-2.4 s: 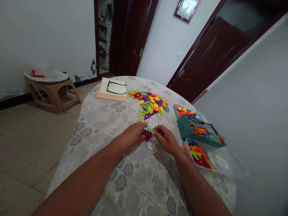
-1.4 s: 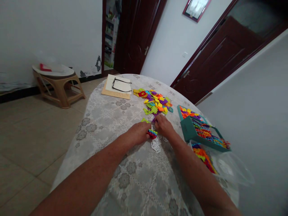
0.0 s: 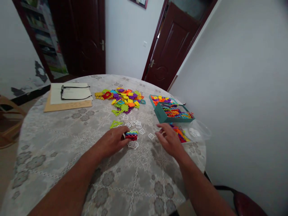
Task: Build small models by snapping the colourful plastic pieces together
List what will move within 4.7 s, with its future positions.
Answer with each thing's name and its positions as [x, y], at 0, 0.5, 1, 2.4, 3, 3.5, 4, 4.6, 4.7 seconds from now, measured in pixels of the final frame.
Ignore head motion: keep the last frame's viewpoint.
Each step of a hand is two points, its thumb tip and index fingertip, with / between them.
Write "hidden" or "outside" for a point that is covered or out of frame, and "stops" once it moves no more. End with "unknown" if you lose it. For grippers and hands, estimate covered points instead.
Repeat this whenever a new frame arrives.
stack of multicoloured plastic tiles: [131, 136] [142, 144] [188, 106] hidden hidden hidden hidden hidden hidden
bunch of colourful plastic pieces: [111, 95] [111, 95] [111, 95] [111, 95] [113, 95] [114, 98] [119, 107] [131, 119] [132, 120]
left hand: [129, 139]/[129, 138] [135, 148]/[134, 145] [128, 132]/[128, 133] [123, 129]/[126, 125] [113, 96]/[108, 90] [117, 93]/[111, 91] [122, 100]/[117, 99] [129, 112]/[121, 111] [129, 113]/[122, 112]
right hand: [158, 134]/[156, 127] [146, 148]/[140, 139] [190, 109]/[187, 105] [137, 151]/[133, 141] [138, 152]/[133, 145] [137, 150]/[132, 146] [135, 143]/[131, 140] [135, 139]/[134, 133] [136, 137]/[135, 133]

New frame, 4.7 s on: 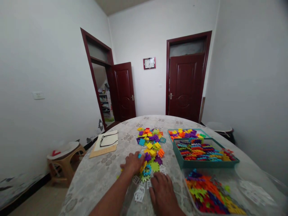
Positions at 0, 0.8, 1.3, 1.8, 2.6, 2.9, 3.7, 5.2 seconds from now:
red square frame tile: hidden [139, 186] [140, 188] [144, 195] [142, 192] [142, 193] [153, 192] [146, 182]
yellow square toothed tile: hidden hidden hidden [146, 176] [146, 176] [146, 176] [150, 175] [153, 178]
left hand: [144, 154]/[139, 154] [140, 215]/[133, 182] [145, 199]/[142, 179] [146, 205]/[149, 186] [144, 199]/[142, 183] [144, 200]/[142, 183] [151, 200]/[157, 187] [150, 191]/[145, 165]
right hand: [152, 188]/[150, 181] [153, 191]/[153, 181] [153, 188]/[151, 185] [152, 189]/[151, 182] [153, 187]/[151, 181] [153, 188]/[151, 181] [157, 184]/[155, 175] [157, 177]/[156, 174]

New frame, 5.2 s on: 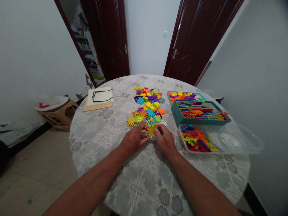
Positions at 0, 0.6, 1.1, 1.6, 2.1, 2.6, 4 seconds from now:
red square frame tile: [144, 133] [151, 132] [151, 131] [150, 131] [153, 132] [153, 128] hidden
yellow square toothed tile: [152, 130] [150, 136] [151, 136] [148, 136] [149, 137] [149, 134] [208, 104]
yellow square toothed tile: [131, 121] [131, 121] [132, 124] [146, 132] hidden hidden hidden
lime green square toothed tile: [139, 119] [139, 119] [139, 119] [139, 119] [135, 119] [145, 127] hidden
left hand: [147, 138]/[145, 120] [145, 135]/[142, 119] [132, 126]/[132, 124] [143, 136]/[146, 137] [135, 123]/[134, 122] [144, 131]/[147, 128] [132, 129]/[130, 123]
right hand: [156, 129]/[154, 127] [153, 134]/[152, 132] [154, 134]/[153, 133] [151, 135]/[150, 130] [153, 134]/[151, 130] [152, 132]/[150, 125] [213, 105]/[210, 100]

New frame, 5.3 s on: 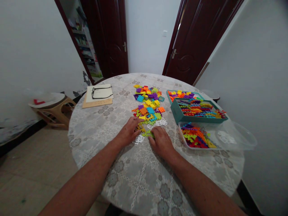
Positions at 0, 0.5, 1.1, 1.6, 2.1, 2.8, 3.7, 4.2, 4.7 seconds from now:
bunch of narrow lime green pieces: [145, 130] [146, 129] [146, 130] [169, 121] [191, 128] [191, 137] hidden hidden hidden
bunch of white window pieces: [139, 139] [139, 139] [139, 139] [139, 139] [138, 139] [140, 134] [146, 142] [152, 140] [151, 140]
left hand: [139, 131]/[145, 121] [138, 129]/[142, 118] [145, 133]/[146, 123] [143, 139]/[146, 124] [135, 145]/[140, 134] [139, 136]/[140, 135] [144, 139]/[143, 140] [144, 140]/[144, 136] [143, 140]/[144, 136]
right hand: [151, 137]/[150, 135] [151, 134]/[151, 129] [153, 139]/[147, 134] [173, 126]/[169, 120] [195, 125]/[192, 119] [162, 144]/[164, 143] [145, 145]/[146, 144] [150, 142]/[153, 143] [150, 142]/[152, 143]

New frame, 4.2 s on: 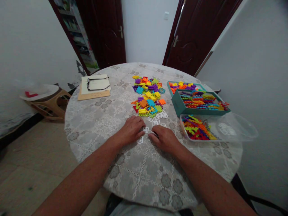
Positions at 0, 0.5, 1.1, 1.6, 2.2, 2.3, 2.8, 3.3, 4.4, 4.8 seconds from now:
bunch of white window pieces: [152, 133] [152, 133] [148, 132] [153, 132] [147, 137] [148, 137] [146, 137] [152, 132] [227, 130] [227, 130]
left hand: [144, 133]/[145, 129] [143, 133]/[144, 129] [145, 132]/[145, 132] [138, 142]/[132, 129] [140, 139]/[140, 135] [140, 139]/[140, 135] [140, 139]/[139, 135] [150, 136]/[149, 133] [156, 131]/[153, 120] [154, 132]/[150, 121]
right hand: [151, 135]/[153, 136] [150, 135]/[152, 136] [149, 135]/[148, 132] [152, 134]/[152, 134] [149, 140]/[151, 139] [149, 140]/[151, 140] [149, 140]/[151, 140] [150, 133]/[149, 133] [242, 114]/[241, 111] [158, 120]/[159, 115]

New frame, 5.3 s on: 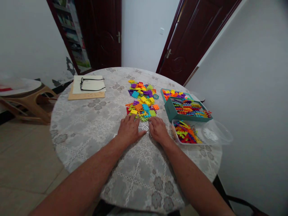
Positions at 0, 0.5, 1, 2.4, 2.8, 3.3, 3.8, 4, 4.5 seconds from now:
bunch of white window pieces: [144, 126] [143, 127] [150, 132] [152, 132] [151, 132] [149, 131] [149, 131] [150, 129] [150, 126]
left hand: [145, 132]/[140, 121] [145, 132]/[141, 120] [143, 134]/[142, 128] [143, 133]/[145, 131] [143, 133]/[146, 128] [142, 131]/[145, 127] [143, 131]/[145, 128] [143, 128]/[146, 126] [143, 122]/[145, 118]
right hand: [150, 124]/[148, 120] [149, 126]/[144, 119] [156, 132]/[156, 128] [158, 136]/[158, 132] [160, 137]/[160, 134] [153, 132]/[150, 125] [153, 132]/[154, 131] [151, 127]/[152, 127] [151, 121]/[150, 122]

